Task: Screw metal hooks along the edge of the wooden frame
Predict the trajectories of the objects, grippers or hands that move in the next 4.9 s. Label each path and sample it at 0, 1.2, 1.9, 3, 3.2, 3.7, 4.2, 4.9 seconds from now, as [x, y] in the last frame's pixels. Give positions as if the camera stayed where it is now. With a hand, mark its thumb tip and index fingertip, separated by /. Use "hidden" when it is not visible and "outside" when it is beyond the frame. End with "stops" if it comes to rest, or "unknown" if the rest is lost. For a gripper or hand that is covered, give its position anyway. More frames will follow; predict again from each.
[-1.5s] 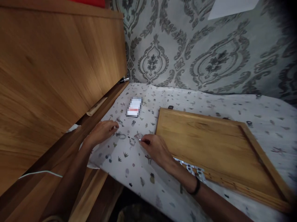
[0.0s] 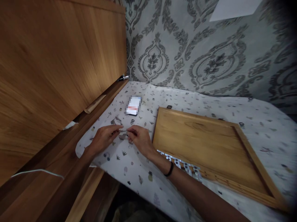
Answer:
silver metal hook: [124, 131] [149, 152] [138, 142] [122, 131] stops
left hand: [118, 132]/[123, 129] [145, 147]/[146, 144] [106, 126]/[109, 125] [118, 131]/[122, 131] [115, 128]/[119, 122] [117, 130]/[120, 128] [121, 130]/[122, 126] [124, 125]/[123, 127]
right hand: [129, 133]/[125, 133] [160, 159]/[154, 158] [146, 143]/[142, 145] [123, 134]/[120, 134] [125, 134]/[123, 138] [126, 134]/[122, 136] [124, 132]/[125, 132] unknown

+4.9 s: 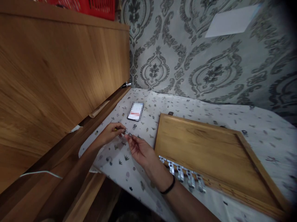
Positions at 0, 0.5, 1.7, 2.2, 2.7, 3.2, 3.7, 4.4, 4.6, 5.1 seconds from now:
silver metal hook: [127, 135] [127, 135] [160, 159] [192, 194] [224, 197] [219, 192] stops
left hand: [127, 130]/[126, 131] [125, 129]/[126, 130] [159, 153]/[152, 153] [196, 182]/[180, 185] [180, 166]/[169, 168] [183, 163]/[172, 164] [201, 171]/[198, 176] [185, 170]/[203, 180] [181, 173]/[203, 179] [183, 174]/[200, 179]

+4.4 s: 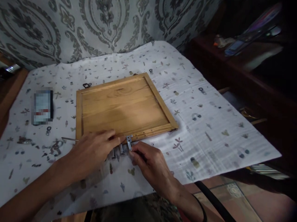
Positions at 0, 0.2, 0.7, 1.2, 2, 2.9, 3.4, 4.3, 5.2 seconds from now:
left hand: [105, 144]/[124, 139] [104, 149]/[124, 138] [105, 150]/[123, 139] [105, 149]/[123, 139] [105, 150]/[122, 139] [94, 136]/[107, 132] [111, 138]/[120, 140] [115, 137]/[123, 142] [113, 138]/[121, 143]
right hand: [130, 151]/[132, 160] [130, 150]/[132, 160] [133, 149]/[132, 159] [133, 149]/[132, 158] [142, 149]/[131, 140] [144, 151]/[129, 140] [140, 148]/[129, 143] [130, 151]/[128, 142] [129, 152]/[128, 143]

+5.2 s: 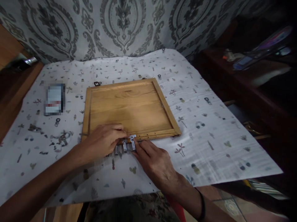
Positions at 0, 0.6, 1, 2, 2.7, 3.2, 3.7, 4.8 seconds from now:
left hand: [119, 136]/[125, 142] [126, 152]/[129, 138] stops
right hand: [133, 150]/[132, 142] [135, 148]/[133, 142] [135, 149]/[133, 142] [135, 149]/[133, 145] [133, 150]/[133, 143] [134, 150]/[133, 144] [134, 149]/[134, 145] [145, 149]/[137, 146]

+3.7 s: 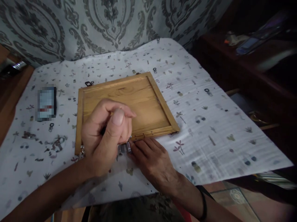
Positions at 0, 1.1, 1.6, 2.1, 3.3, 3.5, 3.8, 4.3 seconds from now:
left hand: [122, 109]/[137, 121] [133, 122]/[151, 133] [139, 120]/[157, 120] [83, 150]/[92, 138] [43, 133]/[49, 133] [35, 129]/[42, 130] [32, 132]/[40, 133] [44, 149]/[52, 148]
right hand: [129, 151]/[129, 145] [139, 151]/[130, 148] [123, 141]/[123, 145] [118, 141]/[122, 146] [115, 146]/[122, 148] stops

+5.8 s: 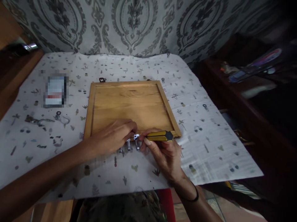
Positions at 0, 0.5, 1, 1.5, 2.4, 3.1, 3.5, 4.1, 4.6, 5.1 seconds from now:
yellow and black screwdriver: [159, 136] [156, 134] [155, 134] [154, 134] [153, 134] [153, 134] stops
left hand: [132, 132]/[134, 138] [134, 133]/[134, 140] [134, 133]/[137, 141] [135, 134]/[137, 140] [137, 133]/[139, 145] [138, 137]/[139, 147] [138, 137]/[138, 144] [129, 133]/[132, 136] [136, 147]/[132, 137] [141, 145]/[133, 139]

